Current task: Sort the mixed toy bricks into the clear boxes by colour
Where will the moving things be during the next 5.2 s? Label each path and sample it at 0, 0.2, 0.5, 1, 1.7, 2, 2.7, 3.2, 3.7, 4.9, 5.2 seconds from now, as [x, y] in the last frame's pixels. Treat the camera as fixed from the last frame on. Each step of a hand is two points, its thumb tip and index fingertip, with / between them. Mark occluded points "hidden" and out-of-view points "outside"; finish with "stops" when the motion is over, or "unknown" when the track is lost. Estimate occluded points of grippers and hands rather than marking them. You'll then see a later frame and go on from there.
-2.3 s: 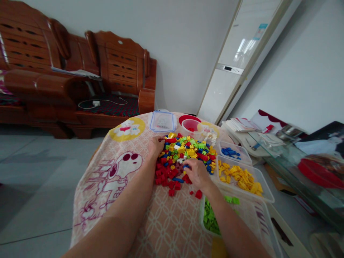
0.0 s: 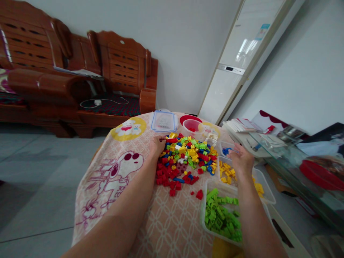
blue brick: [191, 177] [191, 177] [191, 177] [189, 176] [223, 149] hidden hidden hidden hidden hidden hidden
right hand: [229, 151]/[232, 144] [224, 152]/[222, 147] [200, 169]/[196, 170] [193, 178]/[189, 178] [226, 154]/[222, 147] [219, 154]/[216, 151] [180, 183]/[177, 186] [185, 181]/[177, 177] [234, 151]/[232, 147] [185, 182]/[182, 180] [189, 175]/[186, 173]

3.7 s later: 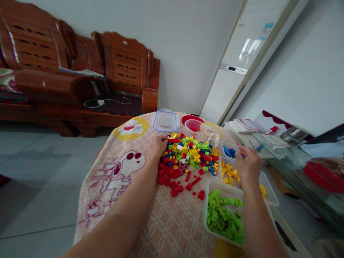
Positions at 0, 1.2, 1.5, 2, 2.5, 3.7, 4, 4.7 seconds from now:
right hand: [236, 152]/[234, 147] [187, 182]/[184, 180] [191, 174]/[187, 173] [235, 165]/[234, 171] [180, 176]/[177, 166] [172, 181]/[174, 168] [177, 178]/[178, 166] [241, 177]/[237, 175]

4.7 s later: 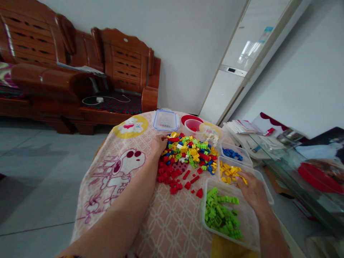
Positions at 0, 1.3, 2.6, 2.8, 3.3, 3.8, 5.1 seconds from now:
left hand: [166, 140]/[168, 138] [167, 136]/[169, 135] [192, 132]/[194, 127] [192, 134]/[194, 129] [185, 167]/[188, 155] [176, 200]/[184, 174] [201, 192]/[203, 188]
right hand: [238, 177]/[235, 174] [232, 180]/[228, 183] [232, 180]/[227, 182] [232, 180]/[228, 183] stops

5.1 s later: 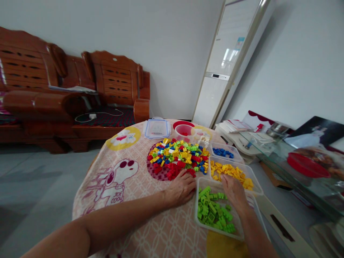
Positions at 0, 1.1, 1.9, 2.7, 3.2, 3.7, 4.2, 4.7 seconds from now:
left hand: [194, 193]/[197, 189] [195, 150]/[199, 150] [186, 137]/[185, 136] [204, 157]/[210, 154] [200, 161]/[205, 159] [191, 145]/[194, 143] [185, 139]/[183, 130] [183, 148]/[182, 149]

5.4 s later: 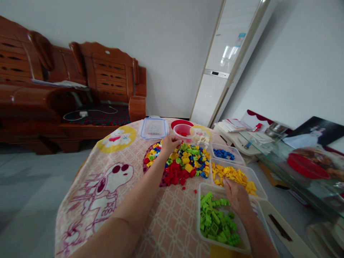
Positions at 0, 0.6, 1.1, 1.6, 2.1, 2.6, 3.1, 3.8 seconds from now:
left hand: [181, 141]/[181, 144] [175, 143]/[175, 147] [189, 152]/[190, 155] [175, 156]/[173, 149] [176, 148]/[176, 144] [192, 150]/[189, 153] [202, 137]/[202, 133] [181, 166]/[182, 162]

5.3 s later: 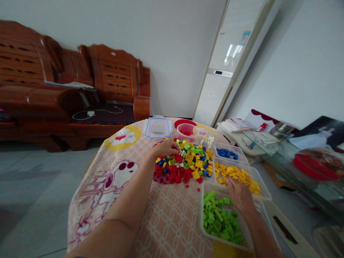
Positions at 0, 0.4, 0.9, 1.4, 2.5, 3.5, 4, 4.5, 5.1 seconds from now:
left hand: [178, 154]/[180, 155] [185, 135]/[185, 135] [187, 141]/[188, 138] [175, 169]/[179, 163] [185, 143]/[185, 143] [182, 180]/[183, 170] [178, 168]/[186, 166] [186, 152]/[186, 153] [189, 135]/[189, 129]

